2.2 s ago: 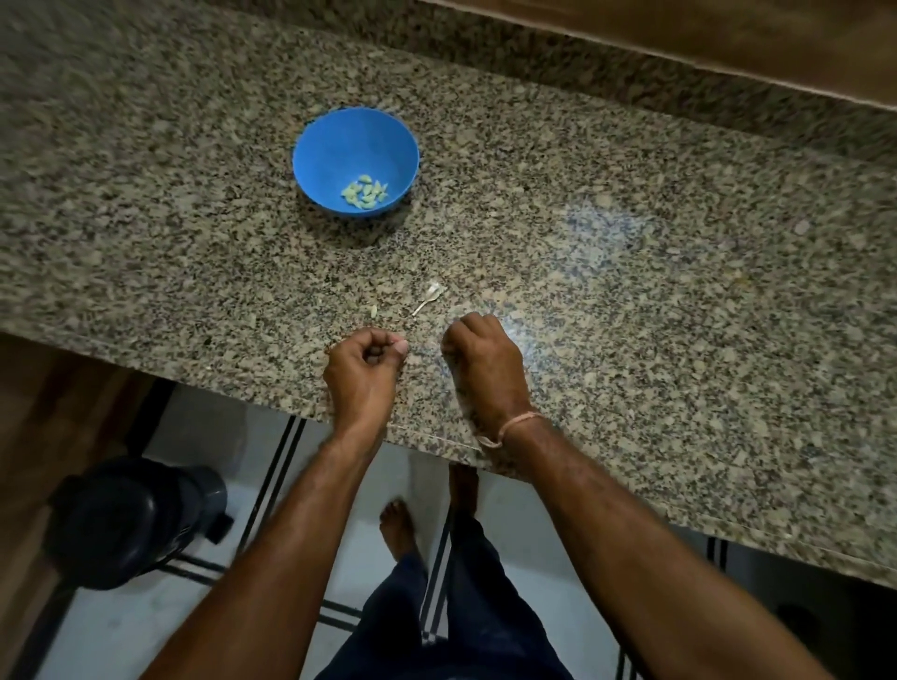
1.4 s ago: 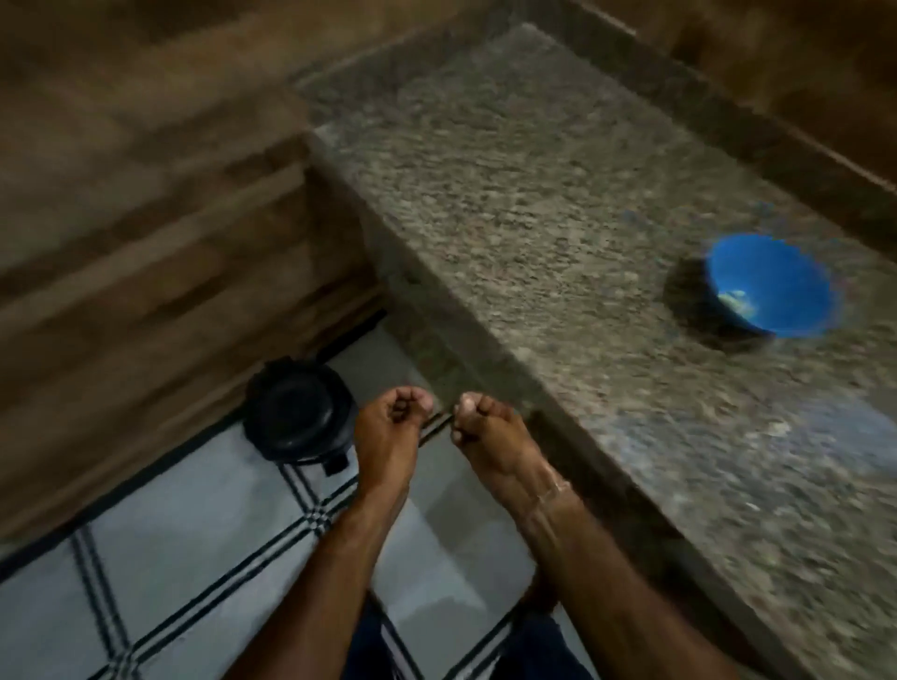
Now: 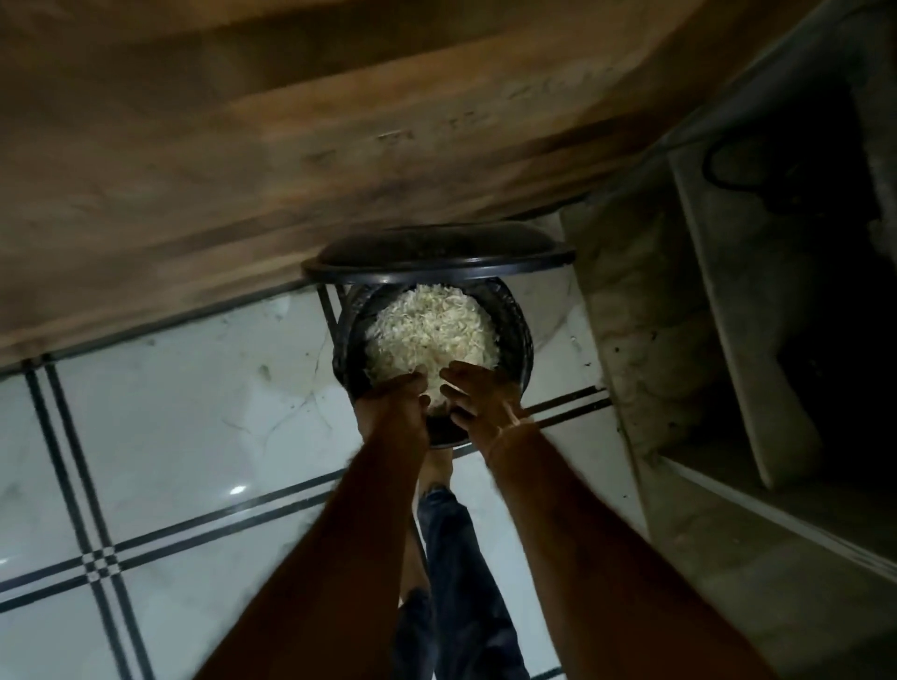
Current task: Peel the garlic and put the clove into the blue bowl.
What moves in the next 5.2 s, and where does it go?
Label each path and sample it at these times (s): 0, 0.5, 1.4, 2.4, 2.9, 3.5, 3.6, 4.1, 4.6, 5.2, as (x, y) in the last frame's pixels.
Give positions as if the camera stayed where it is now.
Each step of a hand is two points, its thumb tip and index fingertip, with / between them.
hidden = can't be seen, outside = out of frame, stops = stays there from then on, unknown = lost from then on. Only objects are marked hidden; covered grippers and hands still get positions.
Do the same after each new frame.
left hand: (425, 385)/(422, 379) (468, 374)/(469, 373) unknown
right hand: (467, 374)/(444, 373) (467, 392)/(452, 385) unknown

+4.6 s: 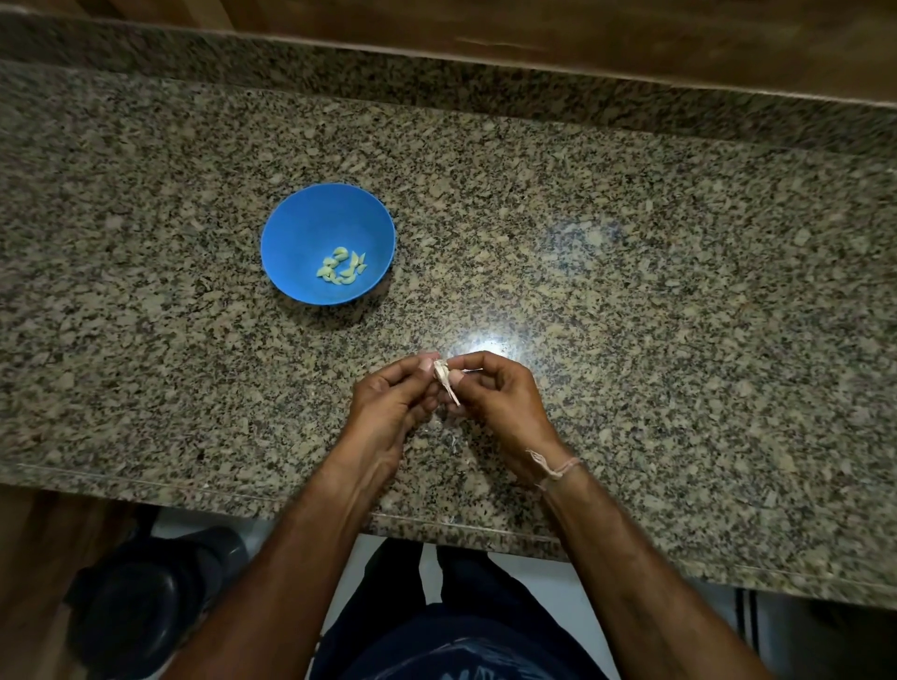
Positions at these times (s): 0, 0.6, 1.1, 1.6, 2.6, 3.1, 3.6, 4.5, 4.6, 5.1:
garlic bulb remnant with stem: (443, 376) (440, 366) (415, 366) stops
small garlic clove: hidden hidden (460, 414) (453, 419) (438, 428) (443, 421) (441, 421) (439, 433) (439, 434) (439, 422)
left hand: (434, 367)/(438, 357) (436, 364)/(436, 359) (411, 372)/(388, 358) (430, 414)/(431, 407) (428, 420)/(436, 424) (428, 412)/(435, 430) (434, 405)/(436, 426) (432, 418)/(427, 440) (436, 416)/(428, 438) (430, 411)/(429, 427)
right hand: (453, 376)/(448, 371) (448, 369)/(450, 364) (471, 412)/(470, 425) (468, 403)/(464, 414) (447, 429)/(451, 458) (445, 425)/(448, 452) (448, 420)/(438, 445) (441, 419)/(444, 451) (444, 419)/(441, 449) (441, 425)/(444, 434)

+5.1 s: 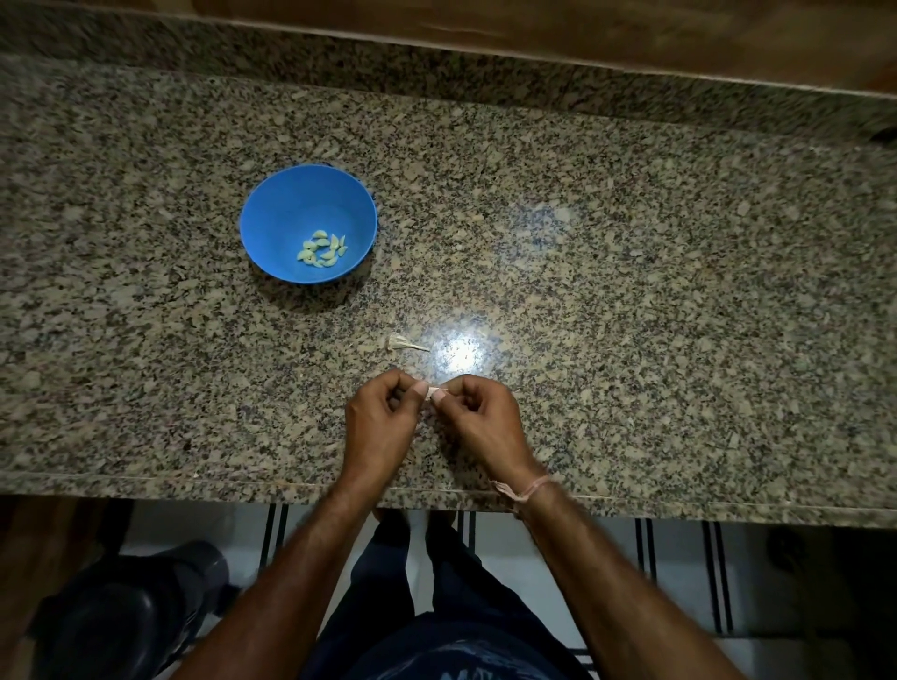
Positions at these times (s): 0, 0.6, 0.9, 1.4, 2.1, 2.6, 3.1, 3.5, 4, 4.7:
small garlic clove: (432, 391) (431, 401) (432, 399) (436, 401) (438, 400) (439, 408) (448, 398) stops
left hand: (422, 381)/(422, 396) (421, 389)/(424, 413) (421, 387)/(419, 403) (428, 390)/(433, 412) (432, 389)/(434, 400) (430, 398)/(443, 410) (445, 395)/(443, 392) (444, 395)/(447, 392) (446, 394)/(444, 388) (434, 392)/(439, 392)
right hand: (434, 394)/(437, 402) (447, 397)/(451, 412) (441, 398)/(440, 404) (448, 397)/(458, 413) (446, 402)/(448, 392) (448, 411)/(451, 408) (456, 400)/(459, 397) (457, 404)/(453, 396) (450, 396)/(456, 392) (456, 400)/(458, 395)

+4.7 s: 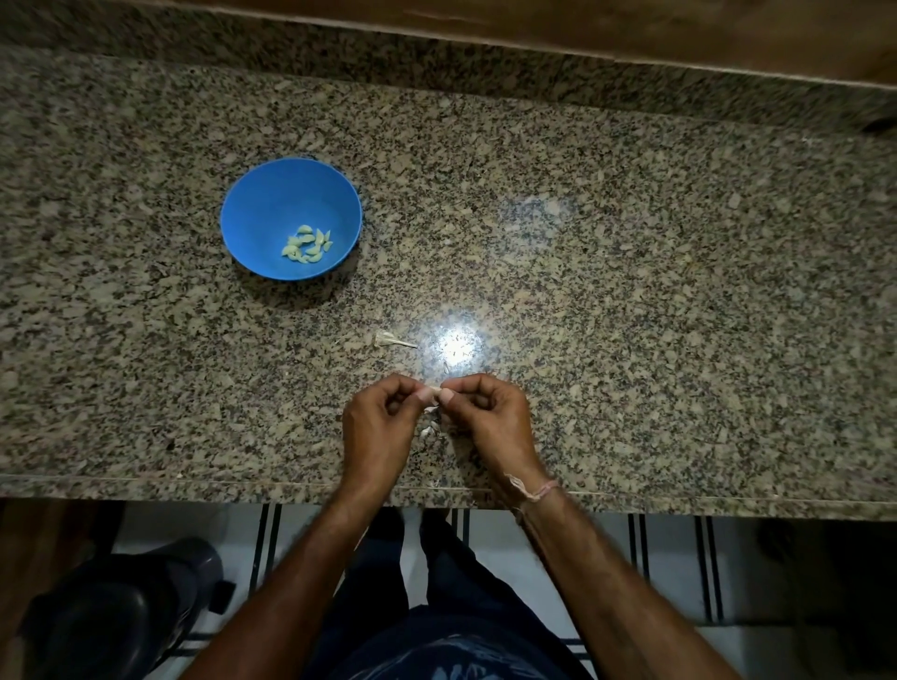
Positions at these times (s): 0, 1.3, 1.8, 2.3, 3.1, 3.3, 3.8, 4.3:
small garlic clove: (435, 393) (324, 363) stops
papery garlic skin bits: (428, 428) (427, 409) hidden hidden hidden hidden hidden hidden
left hand: (421, 390)/(426, 389) (400, 396)/(424, 395) (340, 400)/(354, 418) (314, 409)/(323, 438) (311, 420)/(325, 448) (314, 420)/(328, 447) (326, 432)/(343, 457) outside
right hand: (443, 397)/(446, 392) (442, 401)/(431, 412) (459, 425)/(478, 376) (414, 408)/(427, 356) (402, 433)/(398, 382) (415, 434)/(412, 420) (441, 422)/(430, 432) (118, 653)/outside

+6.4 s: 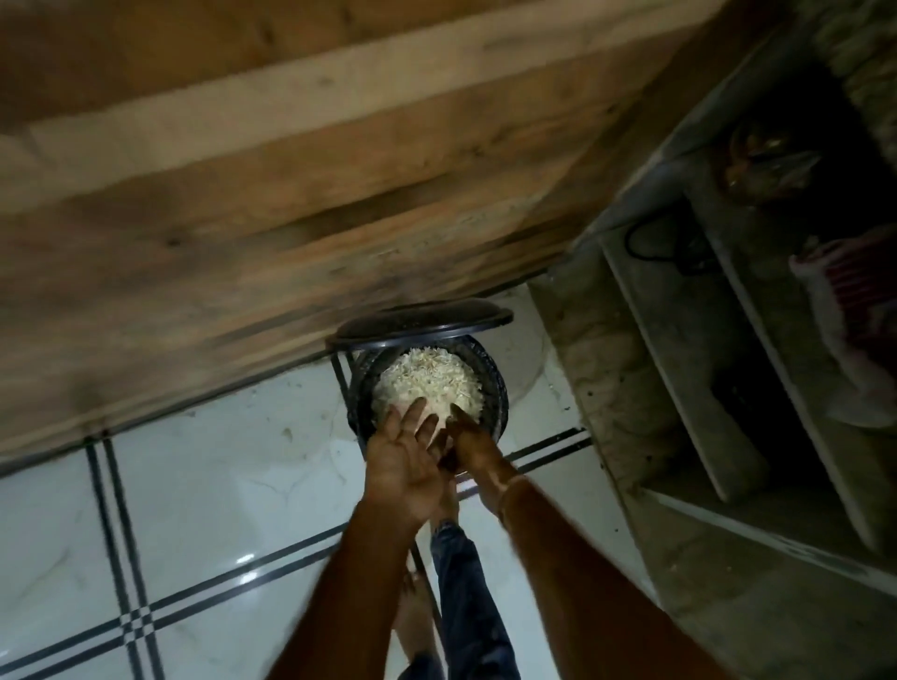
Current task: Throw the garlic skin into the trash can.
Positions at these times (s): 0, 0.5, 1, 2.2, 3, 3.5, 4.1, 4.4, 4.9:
left hand: (406, 411)/(441, 408) outside/(718, 563) unknown

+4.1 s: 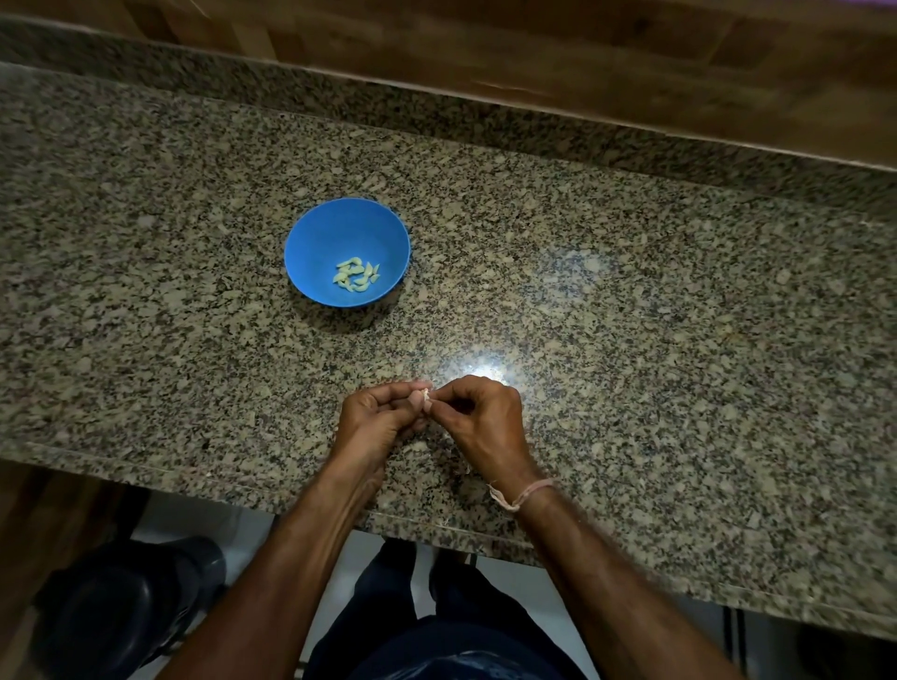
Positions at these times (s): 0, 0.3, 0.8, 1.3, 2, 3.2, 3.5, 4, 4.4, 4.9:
garlic bulb remnant with stem: (426, 400) (421, 398) (413, 359) (413, 376) stops
small garlic clove: hidden hidden (457, 432) (452, 430) (446, 427) (437, 420) (415, 418) (433, 426) (433, 422) (435, 418)
left hand: (424, 400)/(427, 388) (417, 398)/(418, 389) (425, 353)/(404, 349) (426, 430)/(417, 422) (442, 418)/(443, 432) (429, 412)/(436, 431) (412, 412)/(409, 422) (431, 421)/(429, 421) (430, 419)/(428, 422) (425, 410)/(424, 411)
right hand: (427, 403)/(433, 400) (423, 401)/(428, 402) (464, 432)/(459, 435) (475, 430)/(456, 437) (446, 428)/(453, 431) (439, 424)/(443, 427) (453, 421)/(451, 432) (441, 421)/(443, 429) (442, 423)/(445, 428) (441, 410)/(442, 428)

